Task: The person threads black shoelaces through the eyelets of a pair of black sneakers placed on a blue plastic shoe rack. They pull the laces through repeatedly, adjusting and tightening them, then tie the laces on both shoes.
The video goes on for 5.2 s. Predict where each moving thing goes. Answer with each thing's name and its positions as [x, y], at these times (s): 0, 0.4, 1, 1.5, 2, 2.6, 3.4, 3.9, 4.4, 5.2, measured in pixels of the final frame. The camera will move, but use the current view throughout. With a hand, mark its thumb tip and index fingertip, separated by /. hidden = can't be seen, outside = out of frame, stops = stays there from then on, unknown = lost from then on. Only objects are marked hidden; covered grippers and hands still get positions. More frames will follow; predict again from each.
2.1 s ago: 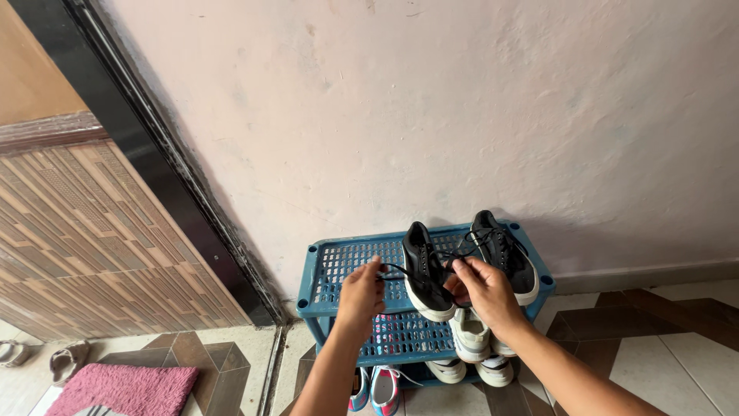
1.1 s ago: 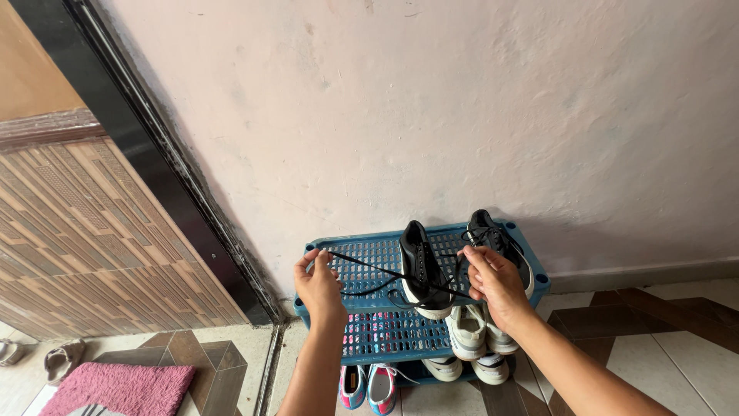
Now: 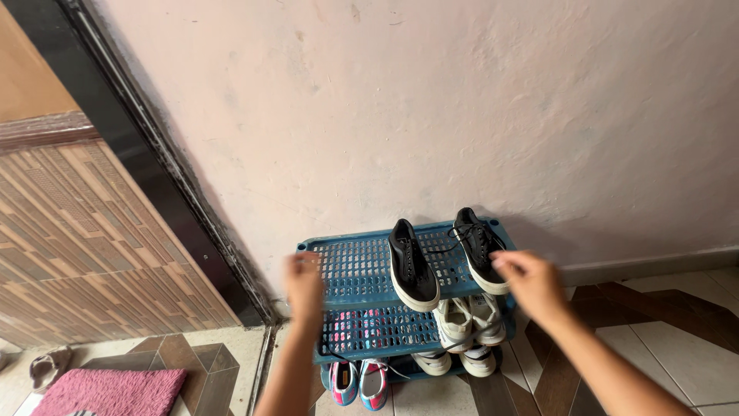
left hand: [319, 261]/[315, 259] [411, 283]/[404, 271] [415, 281]/[407, 268] [417, 282]/[407, 279] [414, 277]/[405, 276] [415, 282]/[413, 274] [405, 268]/[402, 269] [417, 274]/[404, 274] [408, 273]/[406, 278] [409, 275]/[406, 277]
right hand: [500, 263]/[497, 258] [438, 281]/[440, 276] [427, 275]/[430, 273] [425, 276]/[428, 276] [422, 277]/[428, 277] [428, 279]/[430, 278] [414, 278]/[416, 267] [424, 265]/[428, 266] [420, 272]/[422, 271] [422, 273]/[423, 276]

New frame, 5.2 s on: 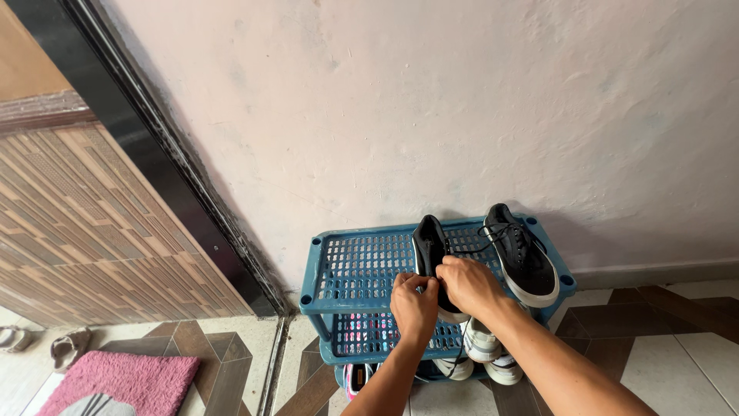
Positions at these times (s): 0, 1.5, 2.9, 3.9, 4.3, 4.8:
black shoelace: [432, 283] [430, 286] [435, 276] [387, 266] [352, 274] [387, 274]
left hand: [432, 280]/[428, 281] [424, 286]/[424, 279] [430, 270]/[424, 273] [336, 247]/[344, 250] [268, 250]/[280, 256] [291, 253]/[302, 263]
right hand: [446, 277]/[447, 280] [444, 284]/[444, 279] [444, 283]/[444, 279] [444, 294]/[443, 274] [421, 290]/[422, 282] [458, 293]/[469, 279]

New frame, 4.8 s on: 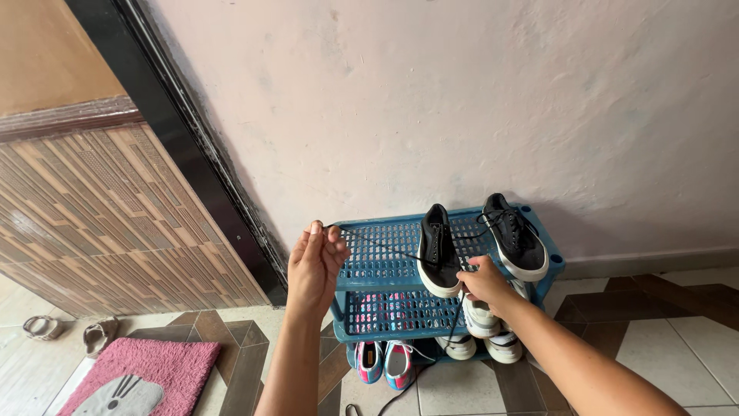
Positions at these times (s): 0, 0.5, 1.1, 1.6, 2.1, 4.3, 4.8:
black shoelace: [395, 252] [392, 246] [348, 256] [357, 284] [362, 288] [456, 185] [452, 199]
left hand: [314, 226]/[323, 235] [320, 225]/[331, 226] [179, 254]/[188, 254] [200, 255]/[207, 256] [210, 255]/[217, 255] unknown
right hand: [460, 274]/[471, 263] [442, 278]/[453, 278] [466, 269]/[470, 269] [448, 284]/[451, 289] [444, 265]/[450, 265] outside outside

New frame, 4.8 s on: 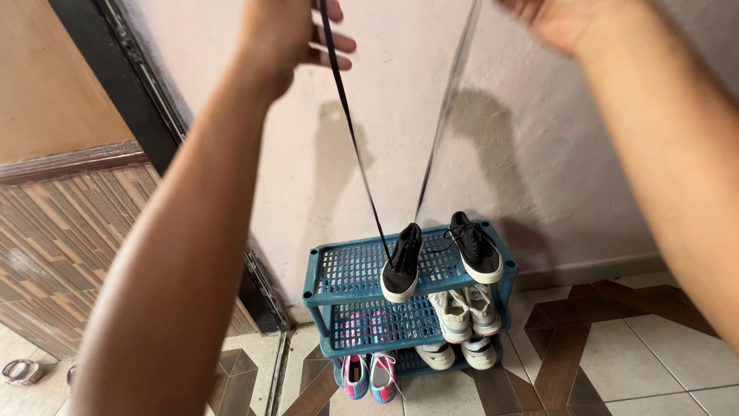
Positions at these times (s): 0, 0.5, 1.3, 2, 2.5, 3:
black shoelace: [391, 214] [408, 197] [414, 288] [414, 276] stops
left hand: outside [338, 42]/[339, 52] [402, 276]/[399, 273] [411, 275]/[406, 278] [402, 275]/[401, 277] [404, 276]/[404, 277]

